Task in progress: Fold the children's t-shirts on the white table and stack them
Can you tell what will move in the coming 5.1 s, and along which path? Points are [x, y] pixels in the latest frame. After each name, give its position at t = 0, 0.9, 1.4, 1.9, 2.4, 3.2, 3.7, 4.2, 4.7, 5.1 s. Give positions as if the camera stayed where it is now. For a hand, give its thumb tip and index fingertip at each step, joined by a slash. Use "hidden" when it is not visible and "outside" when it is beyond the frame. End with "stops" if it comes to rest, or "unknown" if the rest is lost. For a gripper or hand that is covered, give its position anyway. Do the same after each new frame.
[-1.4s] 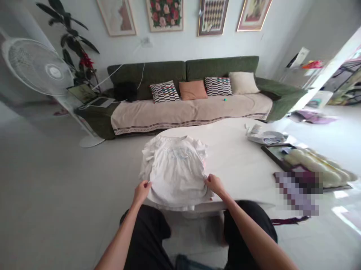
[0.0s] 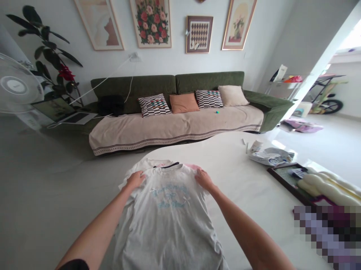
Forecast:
light grey t-shirt with blue print: [170, 221] [236, 210] [233, 202] [230, 202] [242, 211] [234, 201] [259, 202] [324, 157] [278, 172] [234, 194]
left hand: [147, 176]/[146, 173] [193, 154]/[191, 158] [206, 183]/[202, 179] [203, 202]/[200, 199] [232, 224]/[223, 218] [208, 169]/[207, 169] [239, 179]/[240, 174] [276, 129]/[253, 133] [246, 117]/[233, 123] [203, 152]/[201, 155]
right hand: [197, 176]/[196, 171] [254, 157]/[255, 161] [248, 183]/[244, 174] [255, 198]/[250, 186] [224, 188]/[220, 185] [209, 163]/[210, 170] [286, 166]/[271, 165] outside [338, 107]/[327, 108] [240, 151]/[236, 152]

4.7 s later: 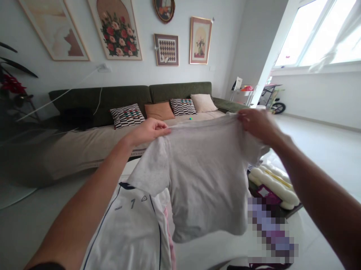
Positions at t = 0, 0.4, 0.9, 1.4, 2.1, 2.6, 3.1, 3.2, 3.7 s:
light grey t-shirt with blue print: [206, 176] [196, 198] [196, 199] [198, 198] [199, 195] [206, 197] [205, 198] [202, 199] [204, 192]
left hand: [172, 132]/[169, 137] [169, 161]/[168, 164] [168, 167]/[165, 170] [160, 169]/[160, 169] [158, 172]/[159, 169] [177, 163]/[178, 161] [168, 164]/[169, 165] stops
right hand: [241, 118]/[238, 119] [201, 156]/[199, 157] [197, 174]/[194, 167] [207, 165]/[205, 162] [191, 241]/[184, 239] [212, 222]/[209, 225] [207, 201]/[210, 202] [198, 182]/[199, 185] [186, 170]/[182, 169]

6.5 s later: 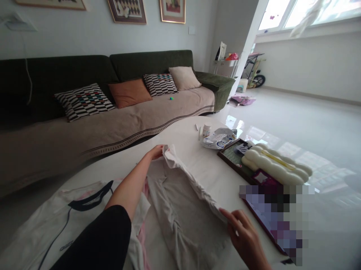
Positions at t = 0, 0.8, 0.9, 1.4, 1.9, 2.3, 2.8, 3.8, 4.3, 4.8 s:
light grey t-shirt with blue print: [183, 210] [183, 211] [183, 210] [182, 198] [180, 200] [185, 205] [181, 210] [175, 186] [173, 185] [162, 184]
left hand: [170, 151]/[170, 152] [164, 160]/[169, 152] [166, 161]/[170, 153] [172, 176]/[168, 165] [166, 172]/[161, 162] [165, 172]/[159, 162] outside/[198, 263] [148, 175]/[151, 175] [148, 175]/[148, 175] [152, 212]/[152, 195]
right hand: [229, 222]/[220, 211] [215, 243]/[206, 226] [214, 233]/[206, 225] [176, 150]/[169, 146] [172, 152]/[171, 146] [175, 165]/[171, 156] [225, 235]/[208, 235] [182, 162]/[179, 163] [181, 164]/[180, 158] [180, 157]/[176, 151]

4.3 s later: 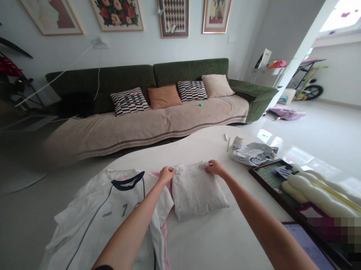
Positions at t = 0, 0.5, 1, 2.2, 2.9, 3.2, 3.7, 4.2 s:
light grey t-shirt with blue print: [197, 190] [197, 195] [206, 205] [215, 210] [218, 220] [216, 215] [220, 171] [219, 169]
left hand: [175, 173]/[175, 174] [196, 207]/[195, 193] [201, 186]/[203, 182] [191, 175]/[191, 177] [190, 206]/[188, 204] [198, 214]/[192, 194] [210, 174]/[202, 162] [221, 192]/[211, 175]
right hand: [207, 171]/[207, 165] [214, 164]/[210, 157] [226, 168]/[223, 170] unknown

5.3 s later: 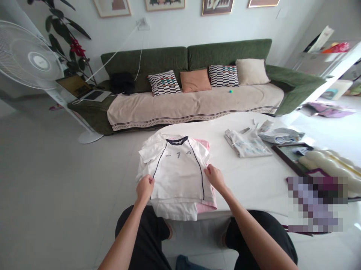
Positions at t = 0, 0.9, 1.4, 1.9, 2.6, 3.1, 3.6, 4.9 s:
white number 7 jersey with navy trim: [178, 171] [190, 177] [205, 176] [225, 173] [338, 153] [230, 169] [223, 168] [230, 171]
left hand: [153, 179]/[152, 181] [170, 148]/[170, 148] [197, 167]/[199, 167] [210, 153]/[215, 148] [225, 133]/[225, 127] [203, 133]/[201, 136] [190, 146]/[190, 146] [190, 138]/[193, 137]
right hand: [206, 169]/[207, 173] [211, 150]/[210, 148] [194, 158]/[196, 161] [247, 138]/[237, 137] outside [250, 134]/[247, 135] unknown

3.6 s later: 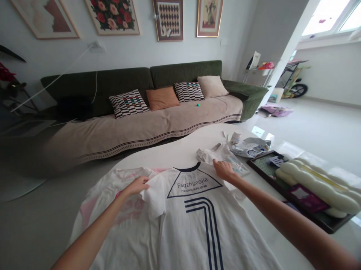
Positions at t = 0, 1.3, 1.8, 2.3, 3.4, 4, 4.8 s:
white number 7 jersey with navy trim: [197, 221] [203, 230] [218, 226] [216, 228] [216, 232] [219, 232] [218, 229]
left hand: [151, 188]/[153, 186] [145, 181]/[154, 175] [190, 163]/[189, 168] [174, 171]/[174, 171] [177, 173]/[177, 173] [177, 172]/[177, 170] [191, 227]/[188, 193]

